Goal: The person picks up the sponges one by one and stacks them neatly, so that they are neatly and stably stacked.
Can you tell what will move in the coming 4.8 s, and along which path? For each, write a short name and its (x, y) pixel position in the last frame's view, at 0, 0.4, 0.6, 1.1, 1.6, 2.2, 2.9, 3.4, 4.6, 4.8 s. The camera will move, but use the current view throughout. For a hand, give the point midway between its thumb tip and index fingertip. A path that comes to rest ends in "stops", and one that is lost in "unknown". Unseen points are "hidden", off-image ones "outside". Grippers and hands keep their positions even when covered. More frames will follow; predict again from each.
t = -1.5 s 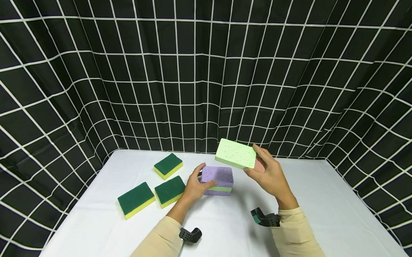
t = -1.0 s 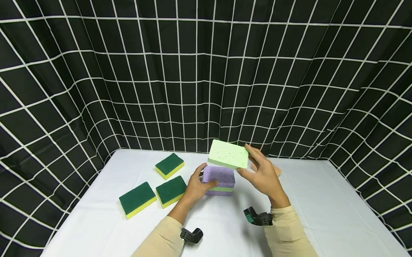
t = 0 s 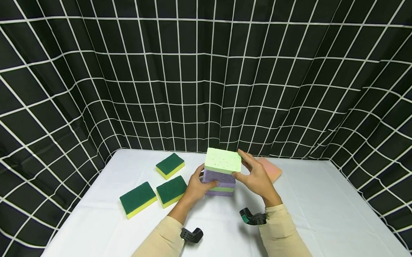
light green sponge: (223, 161) (223, 164) (222, 165) (221, 169) stops
right hand: (240, 162) (238, 164) (238, 166) (236, 168) (236, 170) (235, 170) (236, 171) (236, 171) (248, 160) (253, 158)

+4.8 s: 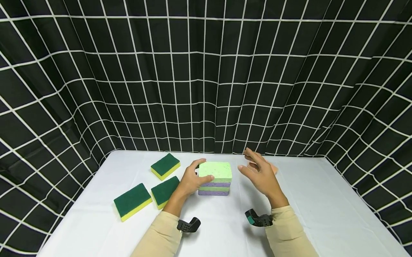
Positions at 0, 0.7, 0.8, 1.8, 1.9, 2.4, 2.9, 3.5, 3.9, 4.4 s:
pink-orange sponge: (273, 168) (273, 168) (273, 168) (273, 168) (273, 168) (258, 167) (260, 167) (264, 163) (260, 161) (246, 159)
right hand: (248, 157) (270, 147) (274, 146) (275, 161) (274, 163) (273, 170) (278, 168) (283, 164) (282, 160) (277, 156)

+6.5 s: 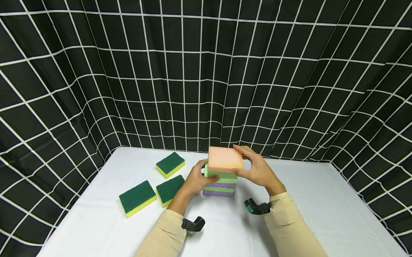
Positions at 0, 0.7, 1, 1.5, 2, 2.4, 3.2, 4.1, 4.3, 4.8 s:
pink-orange sponge: (225, 159) (221, 164) (221, 165) stops
left hand: (220, 168) (217, 167) (218, 167) (217, 167) (216, 166) (209, 162) (170, 163) (139, 180) (138, 183) (136, 193)

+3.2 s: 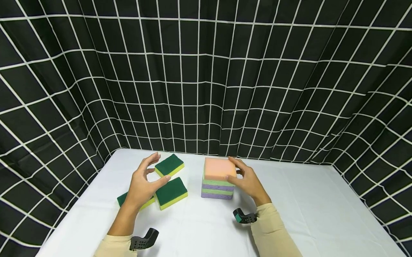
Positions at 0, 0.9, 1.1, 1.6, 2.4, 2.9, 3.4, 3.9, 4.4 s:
green and yellow scouring sponge: (134, 201) (134, 201) (134, 201) (137, 200) (134, 194) (142, 189) (152, 181) (164, 173) (185, 168)
left hand: (168, 165) (136, 183) (136, 185) (134, 195) (133, 194) (140, 189) (150, 181) (163, 173) (184, 167)

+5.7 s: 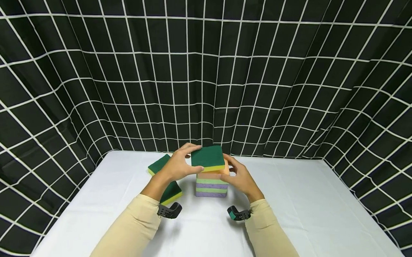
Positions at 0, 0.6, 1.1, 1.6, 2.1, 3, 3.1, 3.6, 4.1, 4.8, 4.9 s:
left hand: (206, 157) (213, 158) (214, 159) (214, 159) (214, 159) (212, 155) (211, 154) (194, 145) (173, 149) (157, 165) (156, 168)
right hand: (223, 164) (223, 165) (223, 164) (224, 163) (230, 158) stops

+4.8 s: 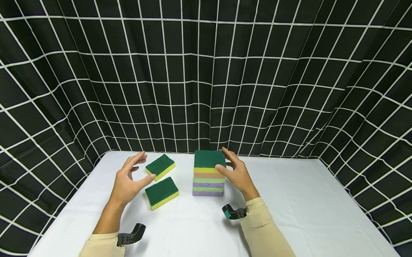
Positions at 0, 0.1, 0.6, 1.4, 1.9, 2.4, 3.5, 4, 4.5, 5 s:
green and yellow scouring sponge: (162, 193) (162, 193) (162, 193) (163, 193) (162, 191) (158, 184) (172, 166) (178, 161) (183, 158) (193, 153)
left hand: (153, 164) (152, 167) (153, 174) (159, 191) (158, 192) (155, 184) (166, 166) (172, 159) (174, 155) (184, 151)

